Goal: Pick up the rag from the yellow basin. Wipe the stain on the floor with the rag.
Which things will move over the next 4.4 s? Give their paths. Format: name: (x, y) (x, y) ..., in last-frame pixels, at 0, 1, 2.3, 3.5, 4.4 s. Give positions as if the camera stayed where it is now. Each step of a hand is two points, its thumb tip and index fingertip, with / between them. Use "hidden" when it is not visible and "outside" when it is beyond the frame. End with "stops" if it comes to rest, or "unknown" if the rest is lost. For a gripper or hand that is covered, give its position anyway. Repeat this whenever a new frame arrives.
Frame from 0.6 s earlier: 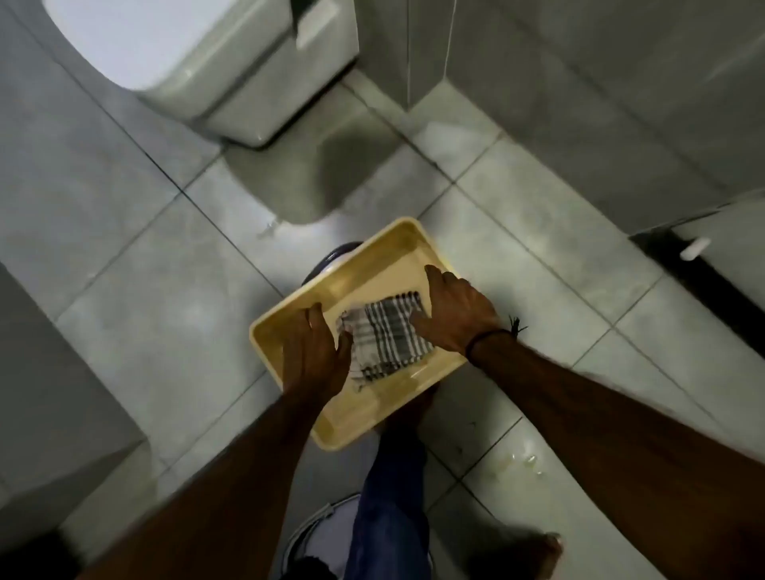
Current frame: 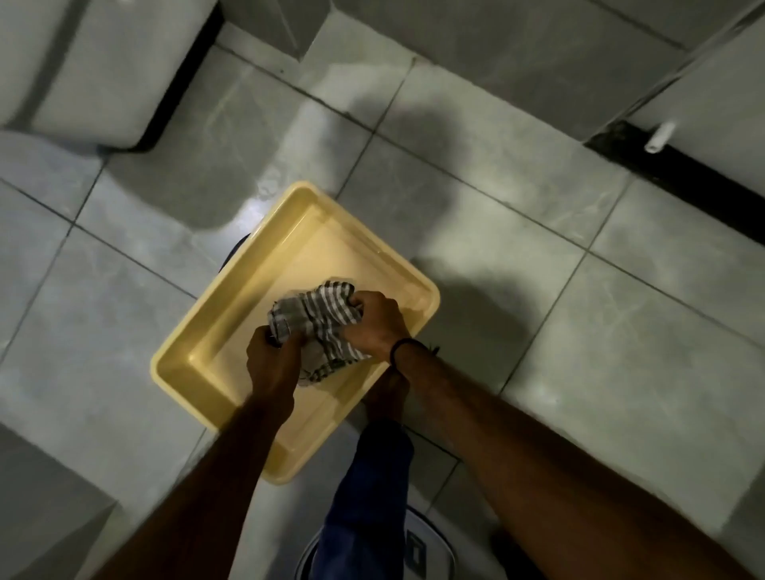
striped checkered rag: (317, 328) (558, 369) (495, 400) (516, 457) (522, 402)
left hand: (302, 329)/(285, 329) (513, 333)/(518, 307) (455, 370)/(457, 339) stops
right hand: (338, 332)/(347, 307) (554, 362)/(550, 357) (461, 422)/(468, 388) (485, 474)/(500, 444) (479, 416)/(500, 388)

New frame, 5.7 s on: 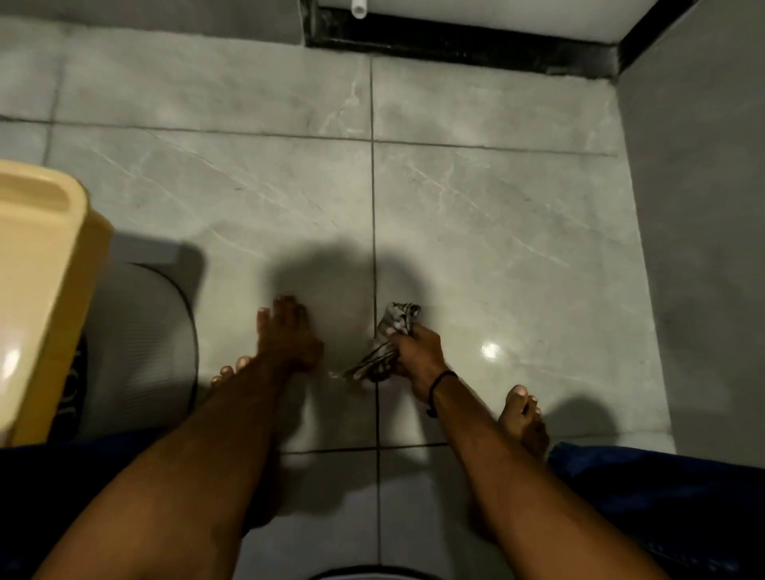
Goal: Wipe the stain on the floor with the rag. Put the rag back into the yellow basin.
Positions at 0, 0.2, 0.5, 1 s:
striped checkered rag: (387, 342) (366, 311) (303, 272) outside
left hand: (326, 330)/(307, 301) (347, 275)/(356, 278) (322, 229)/(329, 198) outside
right hand: (387, 331)/(386, 324) (367, 286)/(359, 289) (316, 192)/(295, 216) outside

